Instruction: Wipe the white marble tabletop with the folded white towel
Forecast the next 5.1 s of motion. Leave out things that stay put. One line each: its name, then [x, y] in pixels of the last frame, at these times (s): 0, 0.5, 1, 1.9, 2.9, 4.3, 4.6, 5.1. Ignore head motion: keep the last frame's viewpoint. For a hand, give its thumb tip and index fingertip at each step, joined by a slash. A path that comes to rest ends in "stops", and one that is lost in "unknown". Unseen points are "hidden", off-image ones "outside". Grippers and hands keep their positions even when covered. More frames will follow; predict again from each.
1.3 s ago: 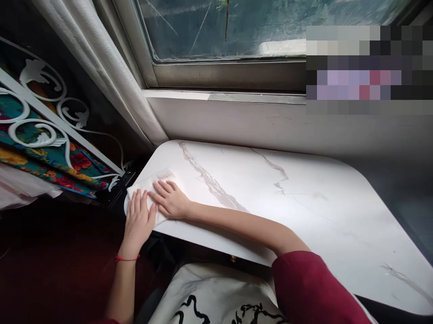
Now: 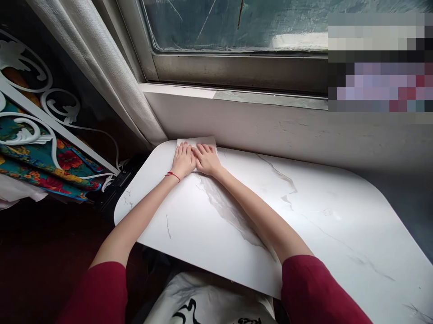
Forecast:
folded white towel: [196, 155] [196, 152] [196, 153] [195, 217] [205, 199] [238, 173] [248, 201] [262, 246]
left hand: [191, 155]/[190, 146] [192, 151]/[190, 143] [192, 151]/[190, 141] [187, 219]/[189, 198] [201, 193]/[201, 175] [236, 171]/[236, 156] [248, 200]/[247, 180] [262, 244]/[267, 217]
right hand: [194, 157]/[191, 149] [195, 153]/[191, 145] [196, 153]/[192, 145] [194, 218]/[193, 211] [204, 203]/[200, 185] [240, 177]/[235, 164] [252, 208]/[245, 189] [267, 257]/[265, 228]

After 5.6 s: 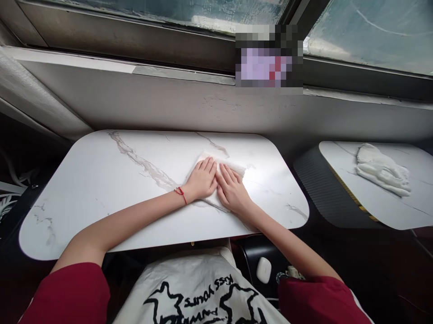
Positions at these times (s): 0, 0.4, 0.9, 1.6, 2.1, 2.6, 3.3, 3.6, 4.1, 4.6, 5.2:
folded white towel: [216, 183] [214, 154] [213, 144] [215, 148] [236, 173] [256, 201] [270, 210] [257, 175] [254, 149] [258, 145] [270, 165]
left hand: [215, 178]/[216, 162] [213, 153]/[212, 141] [211, 141]/[209, 133] [212, 147]/[212, 136] [231, 170]/[233, 157] [250, 204]/[253, 188] [254, 212]/[262, 197] [250, 179]/[251, 165] [248, 153]/[249, 142] [250, 147]/[252, 139] [261, 169]/[261, 161]
right hand: [217, 186]/[213, 169] [216, 158]/[211, 146] [217, 144]/[208, 136] [219, 151]/[213, 140] [238, 176]/[233, 162] [257, 197]/[252, 191] [261, 204]/[270, 190] [251, 171]/[255, 158] [248, 147]/[252, 137] [253, 143]/[256, 134] [269, 167]/[272, 155]

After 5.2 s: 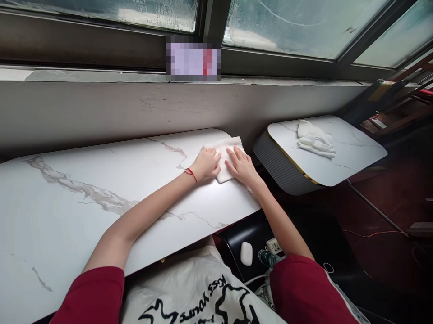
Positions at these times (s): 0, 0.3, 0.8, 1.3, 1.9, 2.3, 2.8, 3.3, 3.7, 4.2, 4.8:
folded white towel: [227, 159] [239, 183] [223, 189] [190, 157] [177, 146] [178, 146] [179, 152] [189, 204] [186, 223] [156, 196] [138, 161]
left hand: [219, 165]/[219, 158] [229, 191]/[233, 174] [221, 200]/[217, 183] [188, 166]/[186, 154] [175, 147]/[171, 140] [179, 148]/[172, 134] [181, 155]/[173, 138] [191, 210]/[186, 184] [188, 227]/[185, 199] [155, 198]/[152, 178] [137, 162]/[134, 147]
right hand: [227, 161]/[228, 150] [243, 187]/[242, 173] [223, 197]/[224, 178] [189, 165]/[193, 148] [178, 144]/[181, 138] [181, 144]/[179, 131] [183, 151]/[180, 141] [191, 205]/[188, 180] [188, 221]/[186, 194] [156, 195]/[155, 173] [138, 158]/[138, 144]

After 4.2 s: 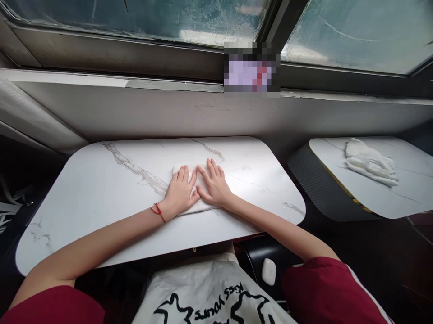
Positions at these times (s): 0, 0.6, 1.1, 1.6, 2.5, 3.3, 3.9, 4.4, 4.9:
folded white towel: [196, 188] [182, 155] [178, 153] [179, 152] [156, 200] [141, 200] [127, 162] [103, 162] [94, 166]
left hand: [195, 189]/[194, 171] [182, 155]/[181, 142] [178, 153]/[177, 141] [178, 153]/[176, 141] [149, 204]/[149, 184] [140, 200]/[135, 184] [127, 163]/[122, 152] [102, 162]/[98, 151] [89, 164]/[89, 155]
right hand: [196, 187]/[197, 167] [183, 153]/[183, 140] [181, 149]/[180, 139] [180, 149]/[180, 139] [153, 200]/[152, 180] [142, 198]/[138, 181] [129, 160]/[127, 149] [105, 158]/[104, 149] [95, 162]/[96, 152]

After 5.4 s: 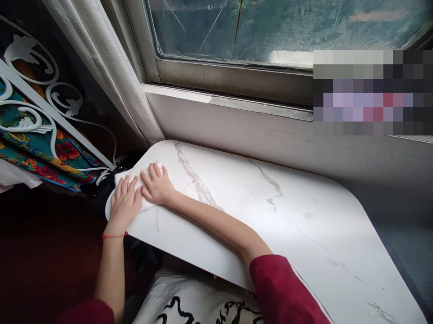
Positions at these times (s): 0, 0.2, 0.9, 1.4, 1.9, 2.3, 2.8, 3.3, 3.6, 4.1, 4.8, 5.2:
folded white towel: [137, 190] [135, 205] [157, 192] [196, 157] [197, 155] [198, 164] [195, 220] [199, 229] [213, 214] [238, 173] [238, 167] [239, 166]
left hand: [140, 189]/[137, 178] [138, 208]/[134, 194] [158, 191]/[154, 179] [194, 156]/[194, 147] [198, 152]/[196, 143] [197, 163]/[195, 151] [194, 224]/[191, 202] [199, 231]/[196, 208] [213, 215]/[211, 194] [236, 172]/[234, 158] [238, 166]/[236, 153] [239, 166]/[236, 152]
right hand: [142, 186]/[143, 172] [139, 206]/[138, 189] [159, 190]/[158, 175] [198, 155]/[198, 148] [200, 154]/[202, 147] [200, 165]/[202, 155] [196, 224]/[198, 202] [199, 243]/[200, 215] [211, 225]/[215, 197] [234, 179]/[238, 162] [237, 173]/[241, 157] [238, 172]/[242, 157]

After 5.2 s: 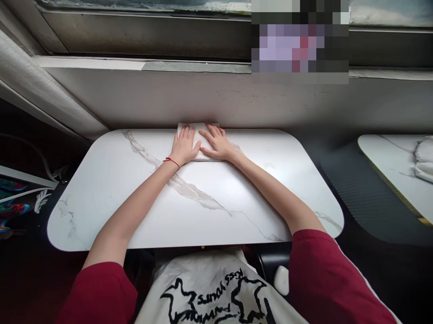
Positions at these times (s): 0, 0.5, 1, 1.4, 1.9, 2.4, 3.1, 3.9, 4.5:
folded white towel: [200, 142] [200, 143] [214, 161] [229, 199] [246, 183] [245, 143] [247, 144] [255, 165] [298, 218]
left hand: [199, 142]/[194, 129] [199, 142]/[194, 129] [210, 163]/[208, 146] [228, 203]/[230, 179] [249, 188]/[245, 166] [249, 146]/[243, 132] [250, 146]/[244, 132] [250, 147]/[248, 147] [283, 214]/[282, 200]
right hand: [200, 147]/[200, 132] [201, 147]/[200, 132] [210, 169]/[215, 151] [230, 212]/[233, 188] [250, 189]/[250, 172] [249, 147]/[247, 135] [253, 141]/[249, 140] [254, 151]/[258, 143] [296, 204]/[307, 191]

